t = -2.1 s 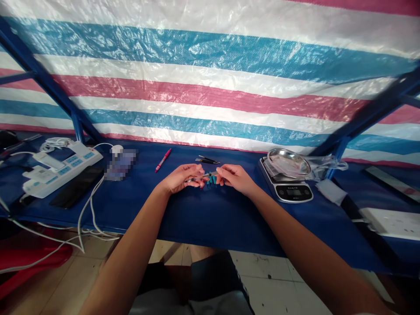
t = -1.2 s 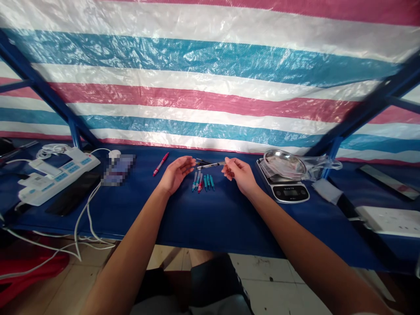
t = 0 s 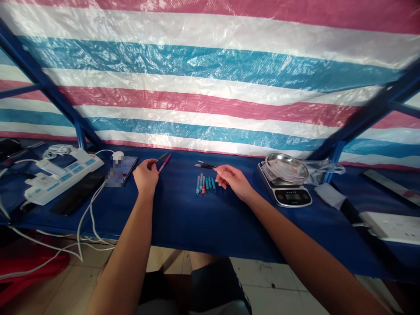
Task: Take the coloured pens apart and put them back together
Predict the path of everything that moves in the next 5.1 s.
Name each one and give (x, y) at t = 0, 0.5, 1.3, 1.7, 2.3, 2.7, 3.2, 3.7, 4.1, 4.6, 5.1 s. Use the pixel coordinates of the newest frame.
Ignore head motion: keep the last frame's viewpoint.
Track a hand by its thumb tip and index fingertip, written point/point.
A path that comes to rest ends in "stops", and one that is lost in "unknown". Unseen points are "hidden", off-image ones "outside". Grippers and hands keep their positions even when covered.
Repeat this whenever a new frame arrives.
clear pen barrel with blue grip: (198, 185) (198, 185) (198, 185) (194, 178) (192, 171) (194, 173) (197, 174) (189, 168) (191, 169) (193, 173) (198, 177)
teal pen top: (207, 184) (207, 184) (207, 184) (207, 184) (207, 184) (207, 184) (207, 184) (207, 184) (207, 184) (207, 184) (223, 164)
thin ink refill: (205, 166) (205, 166) (205, 166) (206, 168) (206, 171) (206, 174) (205, 174) (185, 151) (186, 152) (189, 155) (202, 160)
left hand: (155, 164)/(157, 161) (180, 163)/(181, 160) (195, 175)/(198, 168) (196, 176)/(196, 168) (190, 171)/(192, 167) (192, 173)/(196, 169) (198, 174)/(201, 172) (189, 162)/(187, 157) (189, 163)/(189, 155) (190, 165)/(192, 159) (199, 172)/(199, 164)
right hand: (218, 170)/(216, 172) (219, 170)/(217, 171) (219, 173)/(215, 171) (218, 174)/(214, 171) (218, 172)/(213, 172) (217, 172)/(212, 173) (216, 174)/(209, 175) (211, 180)/(209, 169) (203, 199)/(202, 174) (205, 195)/(204, 175) (230, 160)/(219, 161)

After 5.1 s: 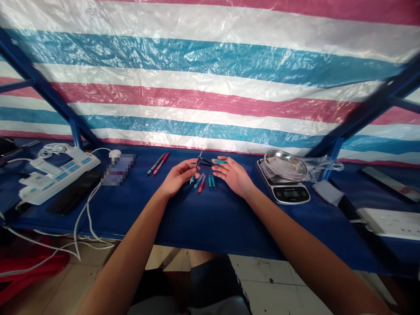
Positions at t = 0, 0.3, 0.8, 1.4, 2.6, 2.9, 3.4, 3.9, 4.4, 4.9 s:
clear pen barrel with blue grip: (194, 174) (191, 172) (194, 175) (193, 175) (192, 193) stops
teal pen top: (221, 162) (224, 160) (219, 162) (219, 163) (209, 177) (209, 181) (209, 182) stops
thin ink refill: (199, 157) (202, 161) (206, 166) (206, 167) (202, 182) hidden hidden hidden hidden hidden
left hand: (197, 170)/(197, 162) (196, 169)/(199, 164) (197, 172)/(202, 169) (198, 174)/(203, 170) (200, 186)/(205, 179) (201, 186)/(205, 182) stops
right hand: (228, 158)/(217, 159) (234, 154)/(216, 162) (227, 157)/(214, 162) (227, 156)/(219, 162) (214, 175)/(210, 168) (212, 175)/(209, 176) (211, 176)/(207, 174) (209, 179)/(211, 184) stops

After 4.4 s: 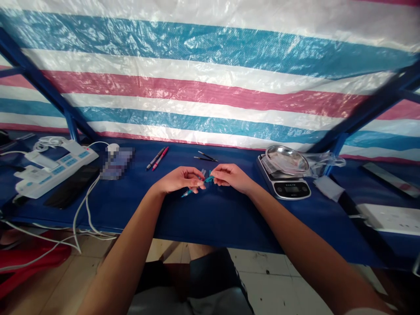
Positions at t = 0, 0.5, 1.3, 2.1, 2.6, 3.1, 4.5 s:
clear pen barrel with blue grip: (190, 191) (190, 189) (189, 189) (193, 176) (162, 156) (157, 158) (152, 165)
teal pen top: (209, 179) (209, 180) (208, 180) (203, 158) (171, 145) (163, 150) (161, 152)
left hand: (203, 183)/(205, 180) (202, 183)/(204, 180) (202, 182)/(202, 180) (197, 167)/(198, 163) (168, 152)/(167, 150) (158, 156)/(158, 155) (200, 173)/(200, 169)
right hand: (211, 173)/(213, 178) (212, 172)/(214, 181) (210, 179)/(208, 177) (212, 177)/(208, 166) (210, 174)/(206, 171) (212, 173)/(206, 171) (214, 167)/(208, 166)

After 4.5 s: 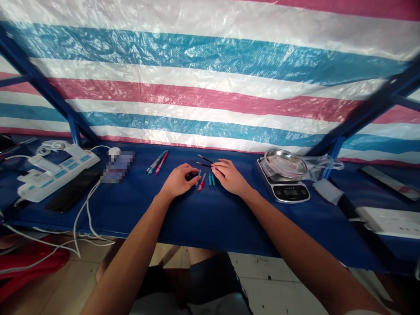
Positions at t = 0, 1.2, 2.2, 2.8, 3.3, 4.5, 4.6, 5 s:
clear pen barrel with blue grip: (198, 179) (194, 169) (197, 172) (189, 162) (188, 169) (192, 172) (192, 172) (195, 178)
teal pen top: (210, 179) (210, 179) (210, 179) (210, 179) (210, 179) (221, 163) stops
thin ink refill: (205, 164) (209, 170) (207, 172) (197, 156) (188, 150) (184, 154) (184, 154) (192, 157)
left hand: (200, 177)/(200, 173) (190, 171)/(193, 169) (197, 171)/(203, 172) (192, 164)/(191, 155) (188, 162)/(187, 155) (191, 165)/(189, 159) (192, 166)/(190, 161) (197, 170)/(195, 165)
right hand: (214, 170)/(208, 169) (219, 170)/(214, 170) (217, 171)/(212, 172) (226, 160)/(224, 154) (210, 195)/(205, 168) (218, 166)/(216, 160) (222, 162)/(219, 159) (224, 161)/(221, 158)

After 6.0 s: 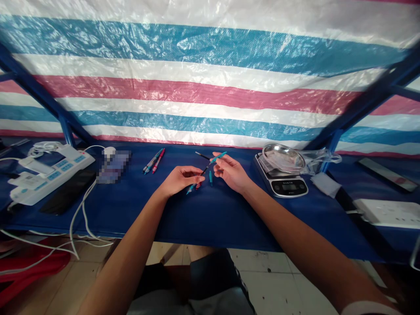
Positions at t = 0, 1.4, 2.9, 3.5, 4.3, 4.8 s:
clear pen barrel with blue grip: (193, 186) (189, 187) (186, 161) (186, 161) (186, 162) (191, 168)
teal pen top: (219, 157) (207, 173) (205, 167) (203, 167) (205, 166) (211, 163)
left hand: (204, 179)/(204, 175) (204, 181)/(205, 176) (197, 165)/(198, 168) (196, 165)/(198, 167) (196, 165)/(198, 162) (201, 171)/(201, 166)
right hand: (218, 160)/(214, 154) (210, 168)/(212, 171) (207, 171)/(208, 167) (209, 166)/(209, 173) (207, 171)/(208, 168) (213, 165)/(211, 164)

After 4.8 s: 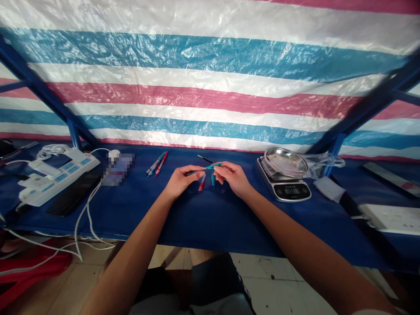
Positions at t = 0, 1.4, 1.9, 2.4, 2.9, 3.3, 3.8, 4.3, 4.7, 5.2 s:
clear pen barrel with blue grip: (194, 171) hidden (163, 171) stops
clear pen barrel with red grip: (201, 185) (201, 185) (197, 175) (192, 171) (194, 173) (189, 170) (183, 163) (188, 172) (197, 184) (197, 185)
teal pen top: (213, 166) hidden (168, 158) stops
teal pen top: (213, 180) (213, 180) (213, 180) (213, 180) (213, 180) (213, 180) (204, 188) (208, 175) (219, 165) (225, 159)
thin ink refill: (206, 159) (206, 160) (208, 166) (209, 170) (206, 173) (204, 166) (187, 144) (188, 149) (209, 167) (209, 168)
left hand: (204, 174)/(204, 170) (182, 163)/(178, 158) (199, 177)/(201, 175) (191, 172)/(192, 171) (193, 173)/(199, 171) (194, 169)/(198, 166) (185, 161)/(185, 155) (188, 163)/(192, 161) (202, 179)/(205, 169) (203, 179)/(206, 172)
right hand: (215, 168)/(213, 168) (215, 170)/(212, 168) (218, 170)/(212, 170) (220, 171)/(216, 172) (218, 173)/(214, 175) (216, 170)/(215, 165) (206, 188)/(204, 185) (210, 179)/(205, 172) (220, 162)/(218, 160) (227, 158)/(224, 153)

